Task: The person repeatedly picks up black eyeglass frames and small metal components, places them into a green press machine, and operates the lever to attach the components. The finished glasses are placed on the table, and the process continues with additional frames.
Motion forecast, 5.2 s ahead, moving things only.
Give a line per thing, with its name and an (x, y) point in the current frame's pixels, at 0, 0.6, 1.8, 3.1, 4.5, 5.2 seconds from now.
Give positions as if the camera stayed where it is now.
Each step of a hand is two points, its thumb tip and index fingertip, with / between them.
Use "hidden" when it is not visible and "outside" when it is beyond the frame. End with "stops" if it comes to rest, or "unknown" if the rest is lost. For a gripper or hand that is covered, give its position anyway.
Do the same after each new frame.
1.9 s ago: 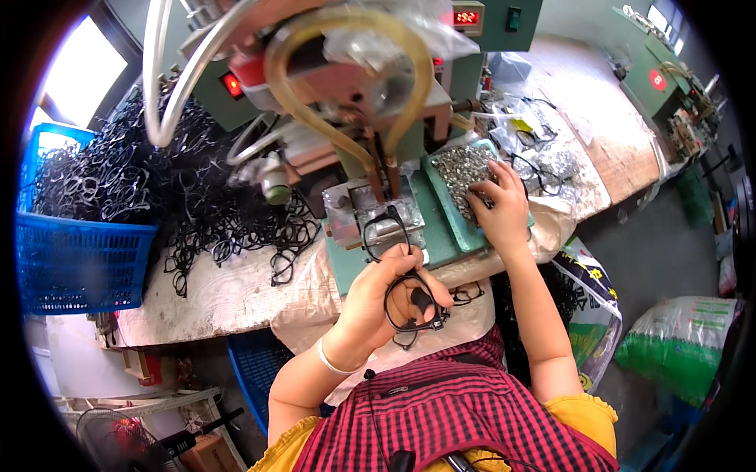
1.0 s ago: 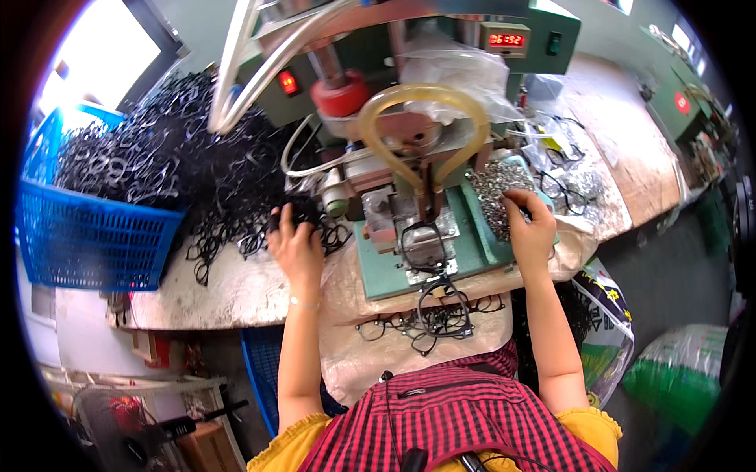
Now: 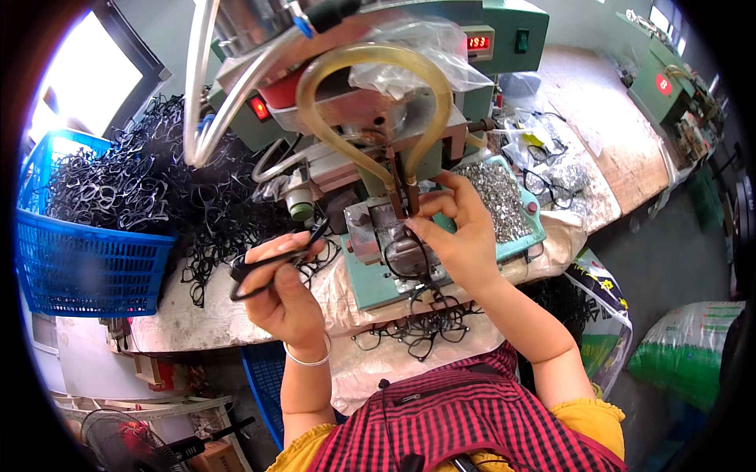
black eyeglass frame: (279, 260) (419, 281) (428, 285) hidden hidden hidden
black eyeglass frame: hidden hidden (249, 261) (414, 272) (419, 287) (419, 287)
left hand: (283, 254)/(287, 237) (421, 298)/(430, 285) (273, 231)/(272, 237) (462, 324)/(434, 320) (287, 263)/(274, 269) (303, 272)/(300, 264)
right hand: (415, 222)/(431, 177) (490, 214)/(491, 203) (510, 198)/(511, 189) (488, 213)/(490, 204) (460, 217)/(458, 199) (413, 224)/(426, 178)

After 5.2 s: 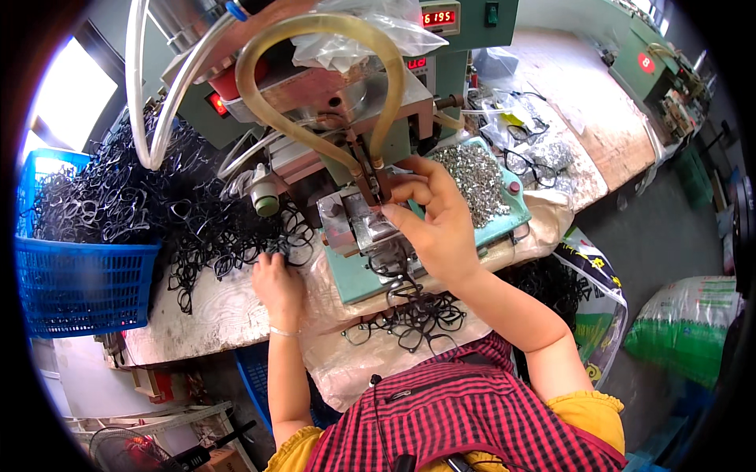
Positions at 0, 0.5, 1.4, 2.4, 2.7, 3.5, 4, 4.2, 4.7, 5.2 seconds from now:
black eyeglass frame: hidden hidden (449, 307) (379, 312) (344, 297) (366, 271) (405, 274) (398, 275) stops
left hand: (286, 269)/(283, 261) (207, 239)/(202, 230) (401, 255)/(419, 268) (399, 317)/(399, 305) (355, 310)/(359, 310) (381, 284)/(388, 279) (411, 283)/(419, 267) (396, 321)/(381, 303) (280, 236)/(273, 243) (256, 233)/(256, 238)
right hand: (388, 211)/(400, 163) (490, 223)/(496, 208) (464, 184)/(465, 178) (496, 220)/(496, 212) (409, 201)/(409, 180) (435, 205)/(432, 188) (455, 195)/(456, 190) (469, 181)/(467, 175) (464, 172)/(463, 162) (460, 202)/(454, 192)

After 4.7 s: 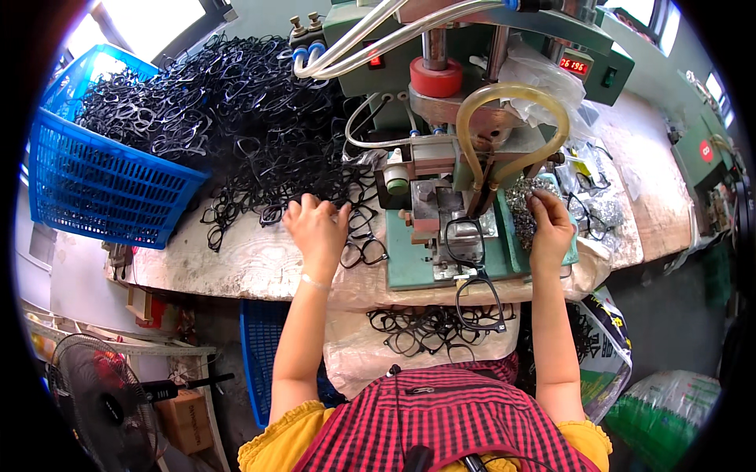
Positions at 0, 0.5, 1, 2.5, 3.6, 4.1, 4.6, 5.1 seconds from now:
black eyeglass frame: hidden (322, 201) (320, 206) (468, 278) (468, 278) hidden hidden hidden
black eyeglass frame: (353, 228) (353, 228) (353, 228) (353, 228) (344, 223) (472, 274) stops
left hand: (343, 207)/(333, 210) (320, 196)/(317, 201) (314, 213)/(322, 201) (303, 234)/(300, 218) (347, 233)/(354, 199) (470, 286)/(483, 276) (445, 298)/(455, 285) (347, 234)/(365, 211)
right hand: (534, 202)/(536, 193) (530, 228)/(528, 217) (479, 215)/(495, 186) (545, 210)/(548, 206) (475, 215)/(493, 182) (533, 225)/(540, 213) (531, 211)/(532, 203) (531, 199)/(532, 191)

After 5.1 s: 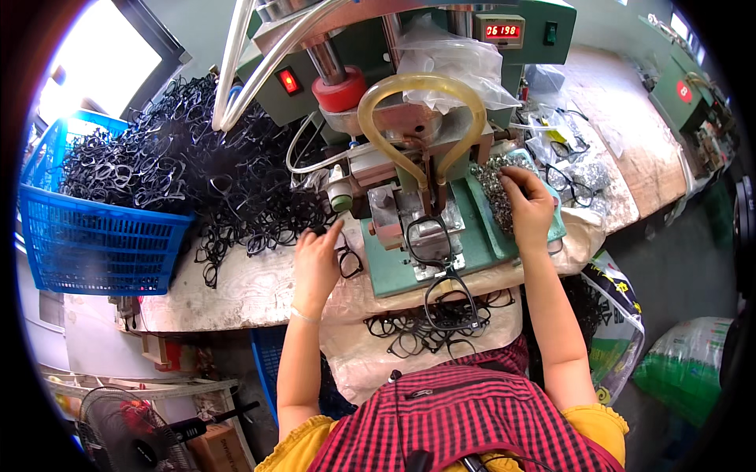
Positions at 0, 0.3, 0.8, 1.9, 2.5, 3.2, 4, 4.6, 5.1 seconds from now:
black eyeglass frame: (344, 254) (305, 255) (328, 244) (435, 275) (443, 268) (443, 268) hidden hidden hidden
black eyeglass frame: hidden hidden hidden hidden hidden (308, 198) (442, 270) stops
left hand: (329, 249)/(341, 224) (311, 262)/(305, 248) (317, 245)/(319, 236) (435, 288)/(457, 274) (512, 409)/(546, 427) (338, 209)/(330, 207) (449, 287)/(455, 273) (435, 312)/(456, 296) (561, 394)/(598, 415)
right hand: (504, 180)/(504, 171) (537, 220)/(537, 213) (449, 209)/(462, 181) (516, 207)/(520, 201) (527, 200)/(526, 192) (453, 207)/(463, 184) (503, 205)/(506, 189) (532, 200)/(528, 191) (533, 191)/(532, 185)

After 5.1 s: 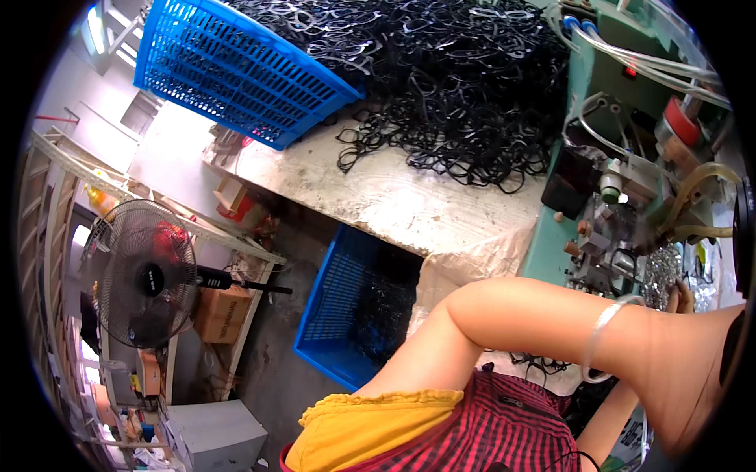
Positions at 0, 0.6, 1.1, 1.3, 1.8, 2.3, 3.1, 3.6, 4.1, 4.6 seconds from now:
black eyeglass frame: hidden hidden (478, 161) (577, 273) (616, 302) (611, 309) (611, 309) (611, 309) hidden hidden
black eyeglass frame: hidden hidden (524, 195) (524, 195) (524, 195) (524, 195) (480, 210) (566, 245) (574, 179) (592, 289)
right hand: (669, 283)/(670, 277) (645, 259)/(653, 249) (634, 249)/(653, 225) (633, 268)/(649, 238) (658, 285)/(662, 282) (667, 263)/(671, 258) (647, 254)/(652, 248) (633, 244)/(647, 227) (635, 247)/(649, 231) (654, 281)/(662, 274)

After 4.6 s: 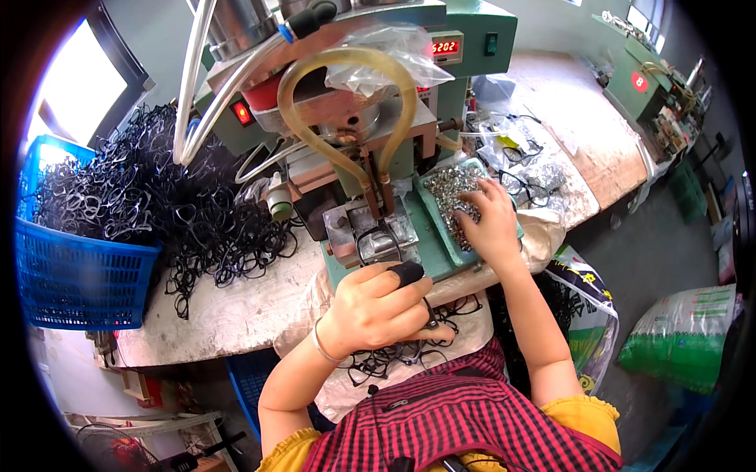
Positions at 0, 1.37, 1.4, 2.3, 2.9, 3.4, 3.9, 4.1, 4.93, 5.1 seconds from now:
black eyeglass frame: (396, 275) (403, 290) (403, 290) hidden hidden hidden hidden hidden hidden hidden
black eyeglass frame: hidden (274, 275) (272, 275) (326, 288) (393, 283) (400, 287) (400, 287) (400, 287) hidden hidden
black eyeglass frame: hidden (236, 307) (236, 307) (236, 307) (236, 307) (236, 307) (247, 309) (252, 287) (395, 313) (398, 286)
left hand: (443, 324)/(408, 312) (275, 279)/(273, 275) (272, 285)/(270, 280) (292, 263)/(305, 261) (398, 264)/(410, 279) (216, 317)/(215, 317) (251, 317)/(245, 301) (261, 279)/(255, 285) (382, 279)/(399, 294) (404, 266)/(417, 281)
right hand: (464, 211)/(466, 199) (492, 229)/(491, 222) (490, 232)/(488, 225) (398, 239)/(400, 193) (436, 196)/(439, 192) (500, 197)/(498, 192) (486, 212)/(486, 207) (445, 224)/(443, 213) (415, 228)/(414, 196) (463, 215)/(467, 201)

